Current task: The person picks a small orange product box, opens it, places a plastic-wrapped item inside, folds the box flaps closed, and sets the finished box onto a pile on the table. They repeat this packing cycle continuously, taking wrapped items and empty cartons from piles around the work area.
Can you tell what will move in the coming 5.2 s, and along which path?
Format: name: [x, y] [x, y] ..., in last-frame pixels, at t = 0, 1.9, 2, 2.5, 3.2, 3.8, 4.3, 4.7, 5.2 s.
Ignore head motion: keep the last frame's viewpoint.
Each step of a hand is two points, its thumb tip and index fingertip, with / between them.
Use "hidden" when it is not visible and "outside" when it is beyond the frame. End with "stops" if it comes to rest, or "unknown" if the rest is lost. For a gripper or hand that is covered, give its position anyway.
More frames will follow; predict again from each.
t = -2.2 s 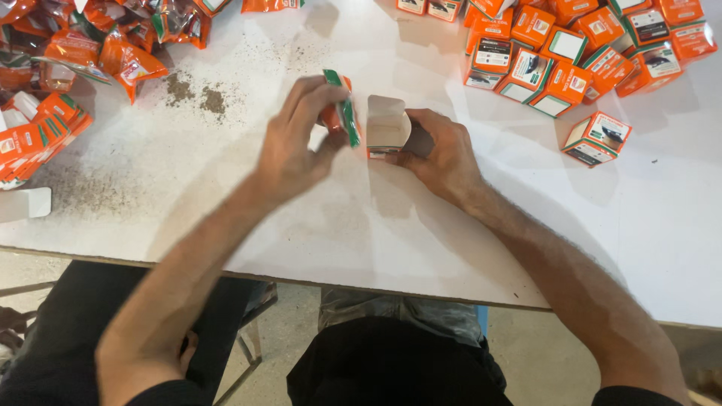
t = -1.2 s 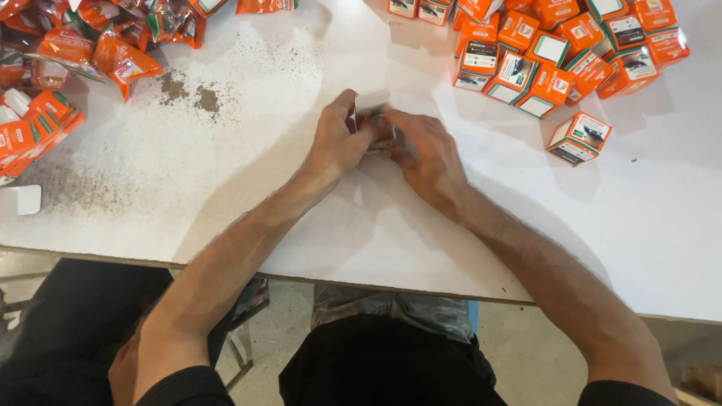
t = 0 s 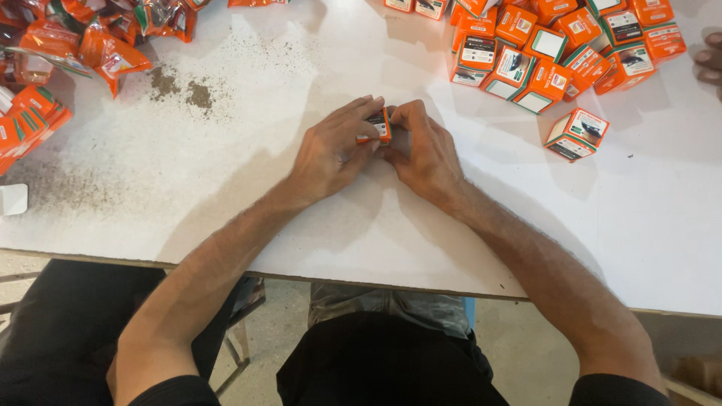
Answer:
small orange product box: hidden [354, 85] [364, 98] [385, 117] [382, 112] [380, 118] [387, 121] stops
orange and green plastic-wrapped item: [256, 2] outside [312, 22] [386, 126] [377, 115] [378, 119] hidden hidden hidden
left hand: [370, 144]/[374, 131] [309, 25]/outside [315, 50]/[313, 8] [374, 148]/[390, 112] [381, 112]/[364, 82] [364, 99]/[378, 108] [393, 132]/[397, 106] [382, 140]/[381, 126] [371, 145]/[384, 125]
right hand: [378, 151]/[399, 119] [353, 114]/[362, 68] [367, 128]/[368, 85] [387, 151]/[391, 107] [388, 149]/[391, 96] [394, 148]/[387, 110] [399, 142]/[409, 112] [395, 145]/[411, 114] [398, 144]/[393, 132]

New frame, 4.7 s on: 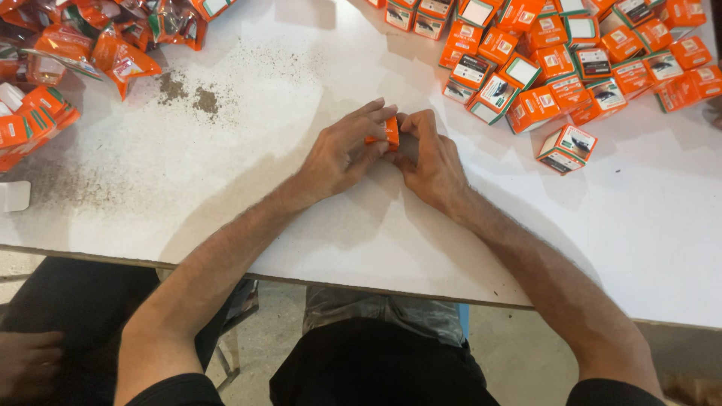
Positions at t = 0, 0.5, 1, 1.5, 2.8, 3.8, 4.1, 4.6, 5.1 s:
small orange product box: hidden hidden hidden [347, 92] [384, 138] [381, 143] stops
right hand: [394, 156]/[410, 127] [397, 155]/[393, 143] [365, 97]/[391, 39] [344, 120]/[355, 65] [392, 170]/[387, 124] [393, 168]/[387, 140] [392, 165]/[400, 134] [390, 166]/[408, 139] [392, 170]/[389, 157]

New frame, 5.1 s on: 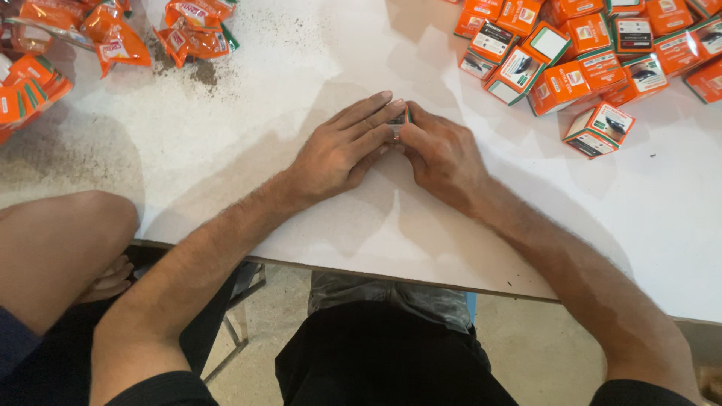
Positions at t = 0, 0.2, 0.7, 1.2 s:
small orange product box: [398, 122] [397, 116] [419, 68] hidden
left hand: [385, 147]/[394, 127] [380, 146]/[396, 123] [343, 34]/[344, 7] unknown
right hand: [403, 149]/[401, 135] [403, 151]/[402, 135] [431, 101]/[423, 86] [390, 72]/[416, 20]

